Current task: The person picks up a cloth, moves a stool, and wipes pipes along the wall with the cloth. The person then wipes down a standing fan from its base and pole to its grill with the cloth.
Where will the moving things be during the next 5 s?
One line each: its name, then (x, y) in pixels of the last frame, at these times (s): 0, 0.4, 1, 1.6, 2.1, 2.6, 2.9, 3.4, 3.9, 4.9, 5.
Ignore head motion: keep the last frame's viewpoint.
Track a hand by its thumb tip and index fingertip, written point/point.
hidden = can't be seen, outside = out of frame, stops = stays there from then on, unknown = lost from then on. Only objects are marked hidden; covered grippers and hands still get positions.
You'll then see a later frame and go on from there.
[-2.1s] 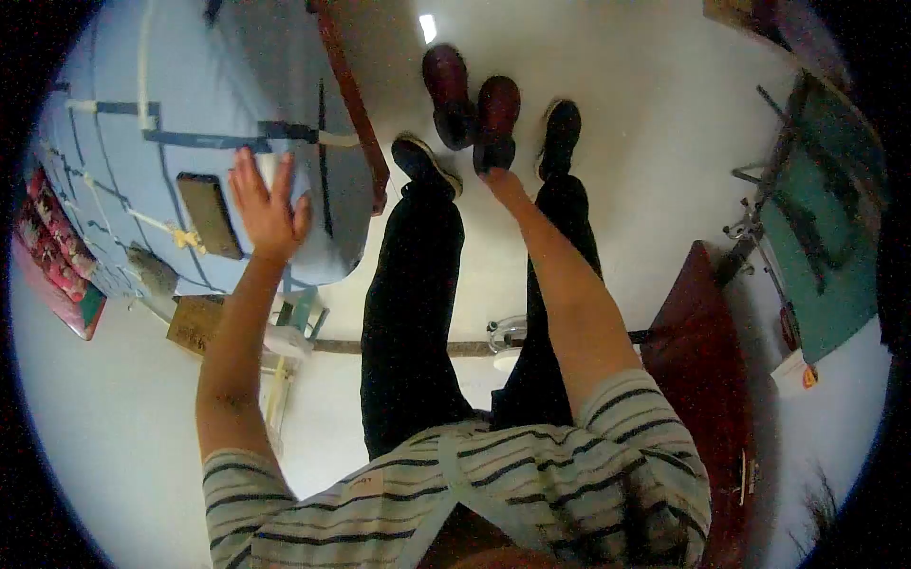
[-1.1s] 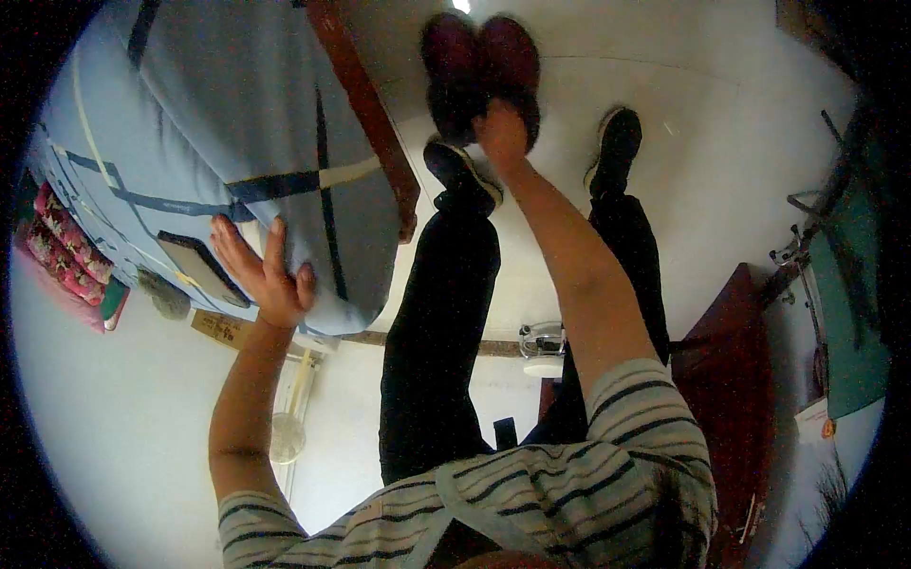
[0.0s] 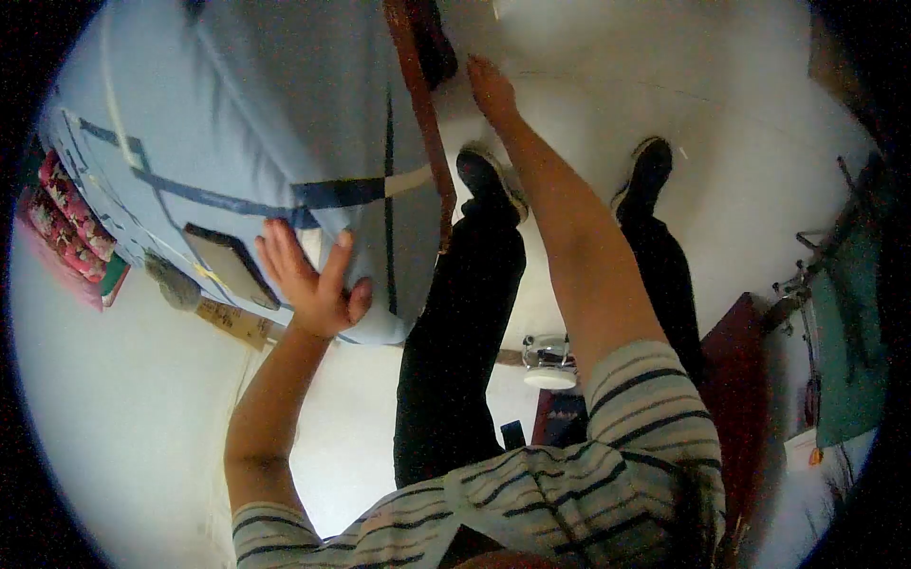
gray cloth: (172, 282) (172, 282) (172, 282) (172, 282) (172, 282) (172, 282) (169, 279) (203, 439) (167, 415) (170, 379) (170, 377)
left hand: (365, 281)/(343, 229) (359, 275)/(345, 236) (525, 399)/(528, 368) (482, 452)/(484, 433) (437, 434)/(440, 424) (404, 440)/(405, 428) (328, 448)/(335, 440) (210, 425)/(209, 411) (168, 398)/(168, 387) (175, 374)/(178, 364) (174, 371)/(177, 363)
right hand: (463, 78)/(466, 65) (615, 348)/(621, 325) (583, 428)/(590, 403) (748, 451)/(756, 446) (414, 488)/(419, 476) (205, 304)/(206, 271) (183, 258)/(175, 218) (204, 432)/(204, 412) (156, 394)/(159, 382) (166, 363)/(169, 352) (167, 358)/(169, 348)

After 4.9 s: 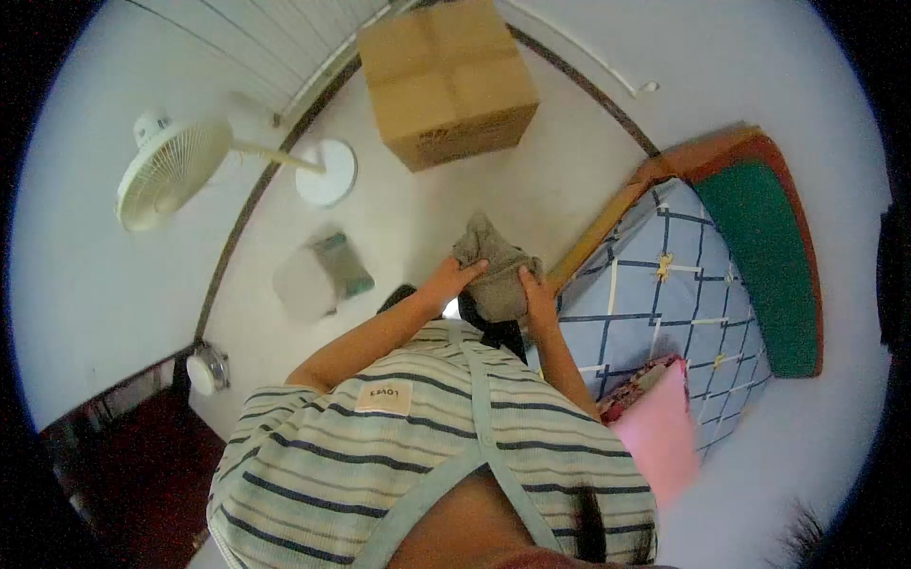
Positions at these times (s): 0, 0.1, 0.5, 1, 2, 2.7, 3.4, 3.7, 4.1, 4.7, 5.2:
gray cloth: (495, 270) (497, 265) (455, 191) (376, 164) (434, 146) (497, 147) (480, 143) (452, 228) (301, 412) (245, 463) (210, 457)
large cardboard box: (447, 83) (447, 83) (447, 83) (447, 83) (491, 124) (580, 153) (513, 150) stops
left hand: (481, 260)/(476, 257) (486, 263)/(483, 252) (437, 168)/(455, 176) (368, 151)/(354, 149) (433, 141)/(419, 137) (502, 153)/(495, 134) (477, 152)/(470, 153) (406, 256)/(396, 242) (309, 403)/(316, 385) (260, 462)/(263, 449) (221, 441)/(221, 437)
right hand: (519, 270)/(516, 267) (522, 262)/(520, 262) (511, 203)/(510, 206) (558, 126)/(568, 128) (571, 133)/(579, 142) (572, 229)/(584, 224) (501, 179)/(494, 158) (459, 217)/(468, 205) (325, 391)/(314, 364) (308, 306)/(313, 297) (239, 344)/(246, 339)

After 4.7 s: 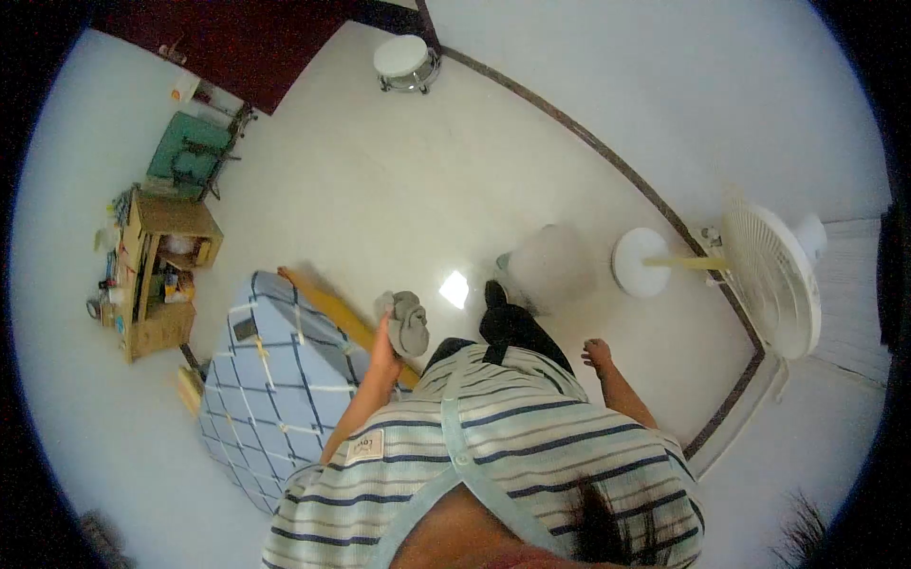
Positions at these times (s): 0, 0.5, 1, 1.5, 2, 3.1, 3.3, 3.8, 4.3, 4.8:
gray cloth: (404, 323) (363, 183) (344, 132) (338, 105) (307, 112) (239, 89) (259, 94) (384, 196) (468, 323) (592, 410)
white round rolling stool: (404, 61) (404, 61) (404, 61) (404, 61) (404, 61) (290, 243) (276, 304) (319, 454) (490, 525) (642, 506)
left hand: (388, 311)/(407, 305) (380, 178)/(385, 174) (336, 119)/(349, 125) (335, 95)/(342, 101) (309, 104)/(315, 111) (238, 95)/(244, 98) (255, 106)/(262, 107) (375, 213)/(393, 218) (466, 345)/(481, 342) (585, 430)/(588, 415)
right hand: (579, 341)/(582, 338) (541, 238)/(543, 241) (467, 189)/(466, 207) (414, 87)/(422, 95) (407, 62)/(424, 72) (229, 214)/(242, 245) (210, 296)/(224, 334) (256, 469)/(266, 494) outside (641, 565)/(645, 564)

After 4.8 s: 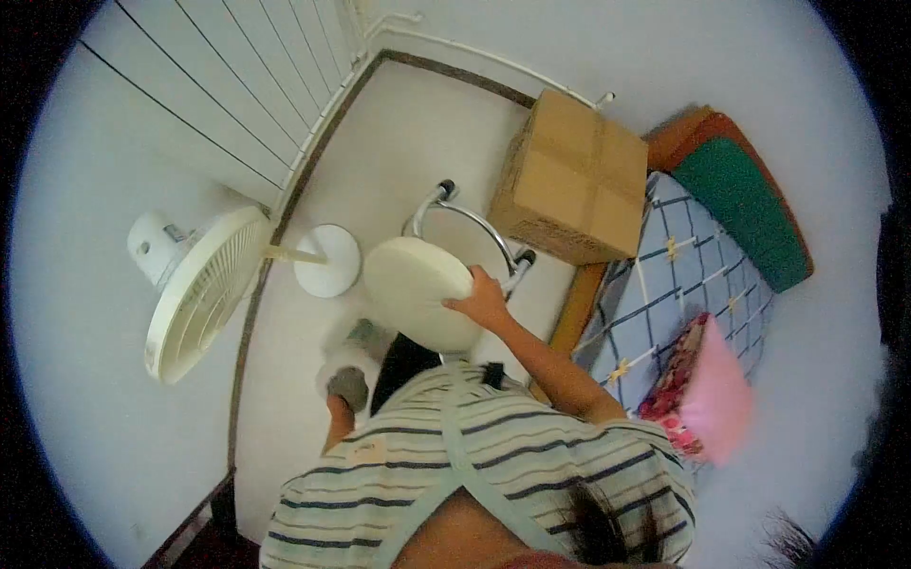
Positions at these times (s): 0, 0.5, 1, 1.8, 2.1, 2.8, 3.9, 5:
gray cloth: (347, 387) (360, 260) (361, 150) (393, 114) (404, 99) (414, 81) (505, 47) (527, 40)
white round rolling stool: (430, 284) (419, 165) (423, 105) (438, 168) (442, 174) (436, 160) (441, 150) (441, 150)
left hand: (361, 386)/(358, 380) (350, 252)/(356, 247) (345, 140)/(352, 145) (385, 106)/(388, 113) (399, 92)/(402, 97) (410, 73)/(412, 75) (482, 45)/(482, 42) (518, 25)/(525, 25)
right hand: (446, 304)/(467, 274) (430, 156)/(445, 137) (428, 93)/(437, 80) (445, 144)/(444, 145) (452, 148)/(446, 152) (432, 143)/(423, 142) (521, 48)/(521, 43) (532, 49)/(532, 46)

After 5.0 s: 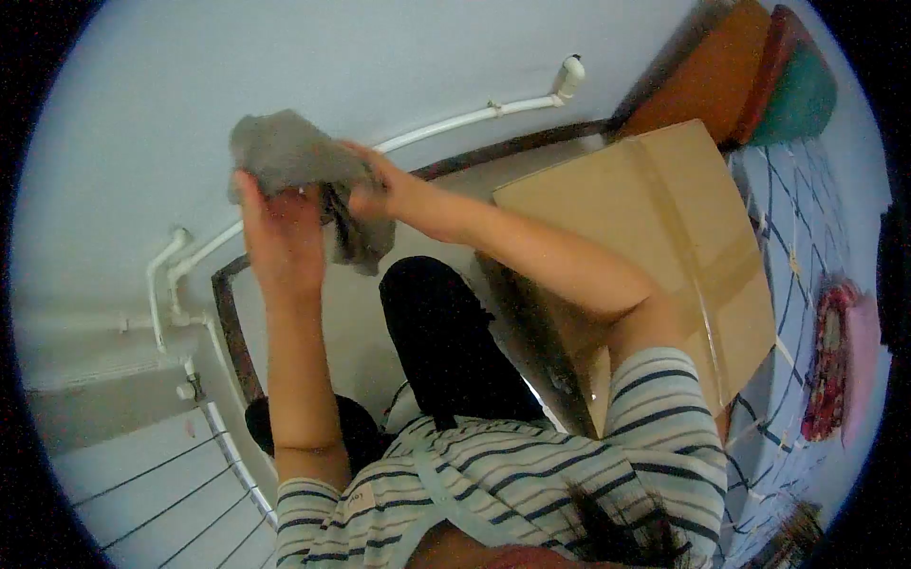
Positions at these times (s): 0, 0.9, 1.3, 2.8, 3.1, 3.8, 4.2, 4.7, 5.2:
gray cloth: (310, 171) (565, 73) (563, 89) (486, 124) (510, 123) (491, 120) (502, 114) (523, 123) (485, 125)
left hand: (233, 179)/(259, 139) (338, 327)/(336, 315) (350, 316)/(349, 306) (333, 332)/(335, 326) (328, 337)/(332, 330) (337, 333)/(341, 326) (338, 332)/(342, 326) (342, 330)/(347, 325) (335, 335)/(341, 327)
right hand: (348, 187)/(340, 156) (574, 73)/(586, 61) (566, 82)/(582, 74) (496, 131)/(498, 121) (517, 108)/(527, 99) (492, 100)/(502, 96) (515, 98)/(518, 82) (545, 130)/(542, 123) (464, 125)/(485, 100)

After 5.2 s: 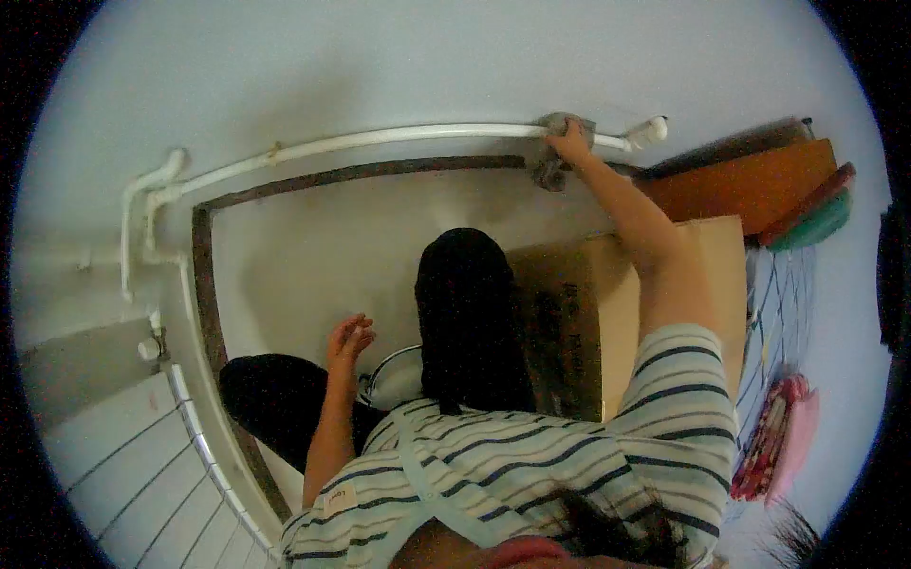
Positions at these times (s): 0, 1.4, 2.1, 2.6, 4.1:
gray cloth: (561, 145) (286, 204) (262, 399) (283, 189) (527, 149)
left hand: (358, 328)/(361, 317) (268, 383)/(270, 358) (246, 401)/(250, 374) (265, 321)/(257, 299) (270, 304)/(262, 280)
right hand: (542, 137)/(568, 120) (288, 198)/(292, 164) (289, 431)/(249, 367) (288, 196)/(271, 169) (528, 150)/(548, 138)

